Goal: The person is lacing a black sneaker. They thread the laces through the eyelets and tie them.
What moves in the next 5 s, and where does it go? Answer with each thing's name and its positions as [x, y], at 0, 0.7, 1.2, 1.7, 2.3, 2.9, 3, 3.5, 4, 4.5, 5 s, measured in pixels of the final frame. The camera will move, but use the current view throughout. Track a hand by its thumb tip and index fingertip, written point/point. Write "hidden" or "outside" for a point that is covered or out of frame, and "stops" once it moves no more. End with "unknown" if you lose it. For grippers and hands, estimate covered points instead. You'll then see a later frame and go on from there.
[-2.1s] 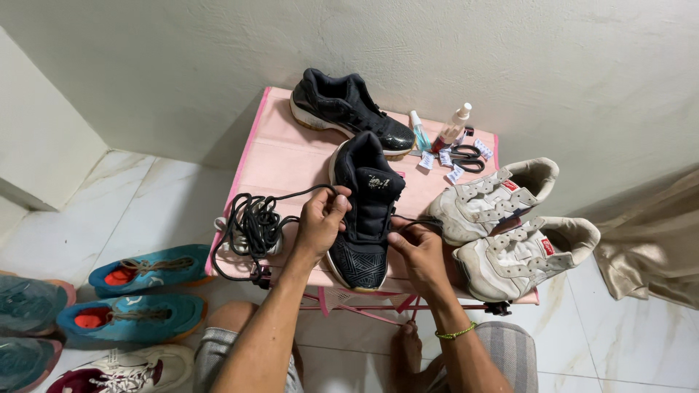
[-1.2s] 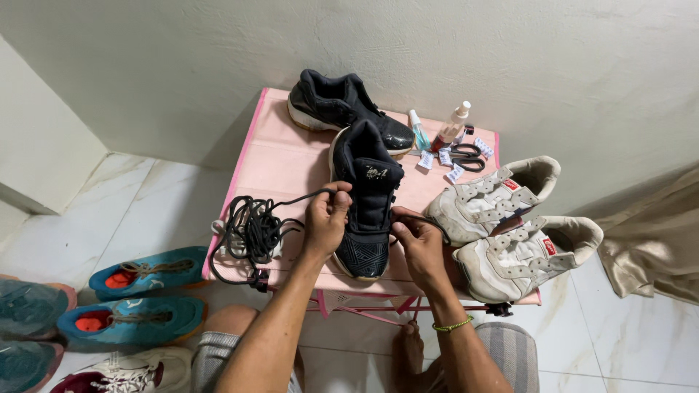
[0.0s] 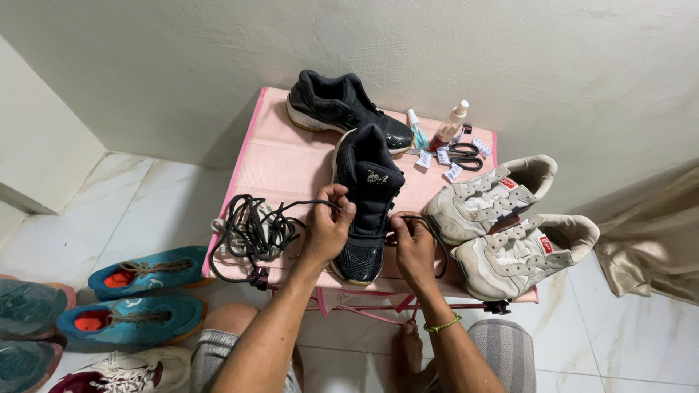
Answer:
left hand: [352, 202]/[344, 193] [351, 207]/[342, 198] [356, 218]/[344, 202] [343, 205]/[337, 201] [352, 214]/[351, 210] [344, 212]/[347, 206] [347, 217]/[347, 208] [336, 208]/[339, 207] [341, 208]/[343, 204] [363, 237]/[357, 205] [353, 217]/[339, 193]
right hand: [395, 216]/[391, 217] [409, 212]/[403, 215] [410, 208]/[405, 214] [381, 231]/[388, 223] [400, 212]/[396, 219] [391, 226]/[392, 227] [398, 220]/[396, 225] [390, 230]/[389, 235] [406, 222]/[401, 226] [417, 219]/[406, 228] [401, 224]/[401, 225]

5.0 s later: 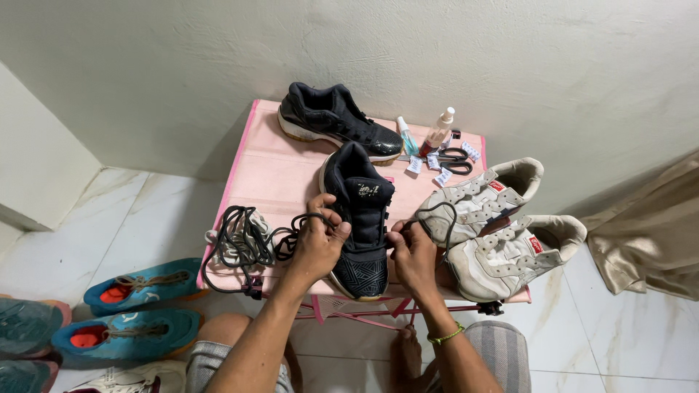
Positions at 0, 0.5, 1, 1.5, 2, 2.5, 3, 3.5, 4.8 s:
black shoelace: [366, 249] [361, 249] [360, 251] [364, 249] [357, 228] [364, 225] [361, 222] [361, 214] [353, 200]
left hand: [345, 224]/[331, 201] [339, 212]/[336, 197] [347, 217]/[350, 209] [333, 209]/[339, 200] [352, 217]/[370, 205] [316, 193]/[341, 190] [309, 182]/[327, 184] [374, 212]/[383, 210] [296, 180]/[303, 177]
right hand: [393, 229]/[393, 230] [380, 238]/[380, 236] [386, 226]/[384, 228] [398, 225]/[392, 230] [353, 243]/[356, 219] [371, 233]/[374, 231] [380, 229]/[380, 218] [363, 229]/[389, 190] [391, 211]/[396, 186]

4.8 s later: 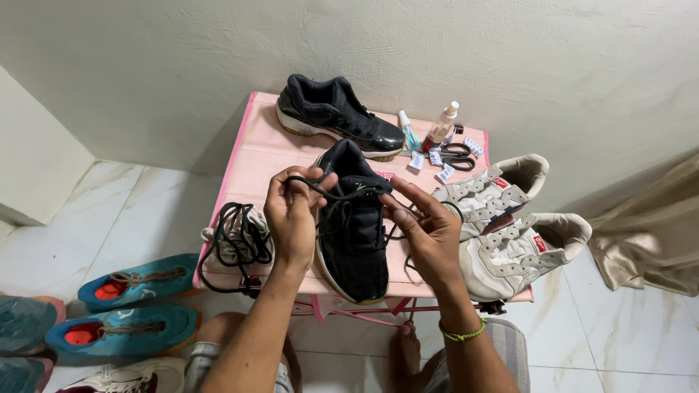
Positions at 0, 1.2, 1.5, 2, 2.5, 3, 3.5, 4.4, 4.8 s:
black shoelace: [355, 199] [371, 208] [378, 213] [390, 202] [394, 215] [396, 228] [396, 232] [389, 221] [379, 216]
left hand: [295, 177]/[303, 174] [363, 210]/[342, 169] [376, 227]/[355, 167] [331, 194]/[338, 192] [376, 236]/[362, 234] [381, 236]/[384, 217] [380, 236]/[383, 215] [371, 237]/[376, 214] [360, 226]/[369, 210]
right hand: [395, 210]/[400, 184] [367, 238]/[378, 202] [379, 218]/[380, 206] [485, 188]/[481, 176] [396, 213]/[400, 186] [389, 234]/[390, 238] [387, 241]/[397, 253] [379, 224]/[379, 222] [382, 216]/[379, 214]

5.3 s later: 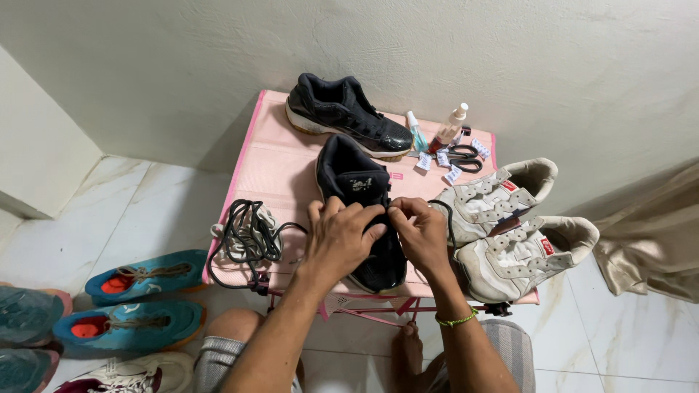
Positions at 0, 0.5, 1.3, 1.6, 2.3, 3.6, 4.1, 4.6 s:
left hand: [384, 227]/[382, 210] [376, 231]/[378, 228] [386, 204]/[381, 204] [372, 239]/[379, 216] [361, 213]/[369, 213] [390, 233]/[389, 210] [369, 216]/[366, 206] [367, 224]/[349, 209]
right hand: [392, 211]/[390, 210] [396, 206]/[392, 205] [393, 235]/[403, 212] [408, 210]/[403, 206] [391, 224]/[390, 217] [395, 222]/[394, 229] [400, 214]/[406, 209] [397, 223]/[398, 217]

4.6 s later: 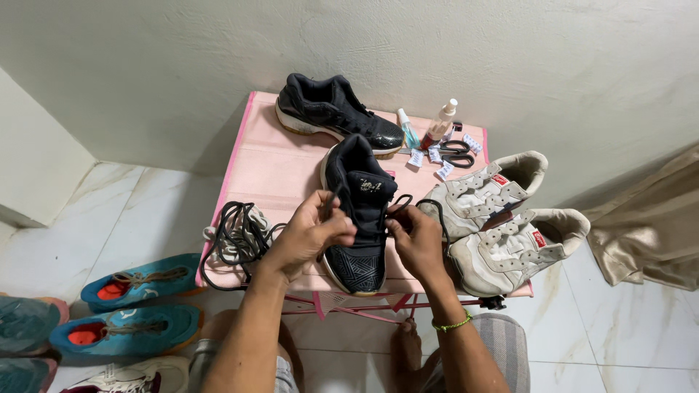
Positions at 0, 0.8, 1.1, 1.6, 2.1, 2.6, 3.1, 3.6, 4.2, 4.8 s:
left hand: [356, 220]/[339, 206] [350, 212]/[356, 203] [360, 246]/[354, 206] [370, 261]/[356, 200] [371, 257]/[353, 220] [373, 257]/[350, 227] [372, 258]/[349, 227] [371, 258]/[351, 220] [347, 212]/[343, 193] [338, 214]/[339, 194]
right hand: [388, 219]/[389, 213] [385, 221]/[389, 212] [397, 210]/[395, 206] [396, 208]/[395, 200] [410, 201]/[402, 204] [389, 216]/[386, 223] [382, 219]/[383, 223] [381, 216]/[381, 221] [395, 207]/[390, 211] [389, 216]/[389, 213]

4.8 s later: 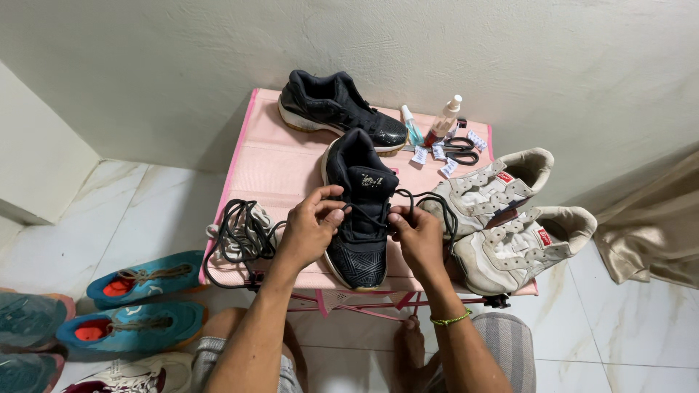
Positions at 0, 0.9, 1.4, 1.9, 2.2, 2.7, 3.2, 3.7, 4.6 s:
black shoelace: [381, 223] [378, 226] [379, 226] [380, 222] [381, 222] [381, 220] [380, 227] [374, 219] [369, 215]
left hand: [340, 212]/[341, 192] [346, 211]/[348, 214] [354, 238]/[352, 219] [354, 242]/[359, 223] [354, 242]/[358, 220] [347, 238]/[353, 229] [335, 225]/[349, 222] [365, 220]/[361, 220] [368, 222]/[363, 207]
right hand: [392, 214]/[392, 211] [412, 205]/[411, 207] [390, 215]/[389, 220] [383, 215]/[401, 207] [390, 205]/[399, 208] [388, 212]/[384, 217] [385, 237]/[387, 233] [382, 225]/[378, 214] [376, 221]/[372, 214]

